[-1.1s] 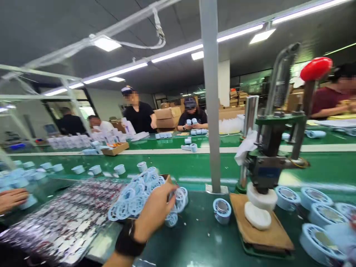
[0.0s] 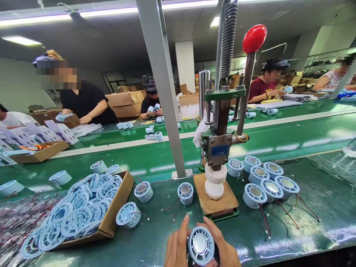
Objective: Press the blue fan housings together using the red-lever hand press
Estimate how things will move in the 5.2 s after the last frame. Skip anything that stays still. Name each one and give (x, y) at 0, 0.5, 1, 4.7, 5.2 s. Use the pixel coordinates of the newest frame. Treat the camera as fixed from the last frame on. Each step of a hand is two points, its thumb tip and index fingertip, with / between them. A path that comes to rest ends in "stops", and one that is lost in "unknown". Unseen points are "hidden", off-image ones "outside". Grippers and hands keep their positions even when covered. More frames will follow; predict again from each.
right hand: (207, 252)/(203, 221) (209, 249)/(208, 216) (204, 251)/(211, 216) (209, 254)/(207, 221) (209, 251)/(207, 219)

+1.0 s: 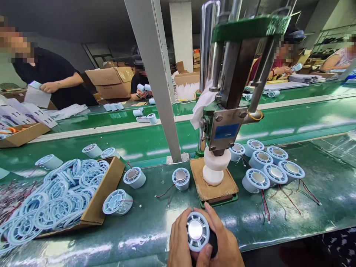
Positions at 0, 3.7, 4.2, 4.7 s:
blue fan housing: (197, 231) (201, 229) (199, 229) (193, 207)
left hand: (201, 241)/(189, 211) (194, 244)/(195, 201) unknown
right hand: (198, 240)/(207, 205) (203, 240)/(202, 209) (203, 238)/(202, 207) (290, 71)/outside

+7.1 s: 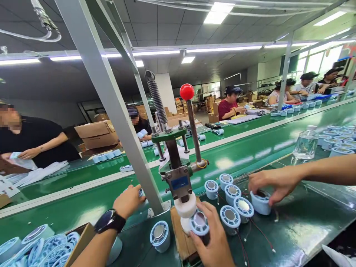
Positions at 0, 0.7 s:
left hand: (145, 196)/(144, 192) outside
right hand: (198, 231)/(198, 208) (218, 253)/(209, 235)

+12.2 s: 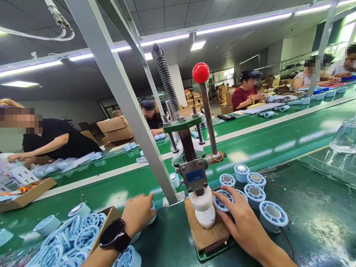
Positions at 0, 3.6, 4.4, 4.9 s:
press lever with red knob: (206, 105) (206, 105) (223, 106) (232, 106)
blue fan housing: (224, 201) (237, 202) stops
blue fan housing: (151, 211) (145, 220) stops
blue fan housing: hidden (181, 243) (207, 217) (207, 217)
blue fan housing: hidden outside outside (148, 250)
left hand: (151, 208)/(151, 200) (184, 253)/(178, 230) (177, 233)/(173, 213) (173, 259)/(173, 237)
right hand: (222, 208)/(213, 194) (203, 146)/(189, 122) unknown

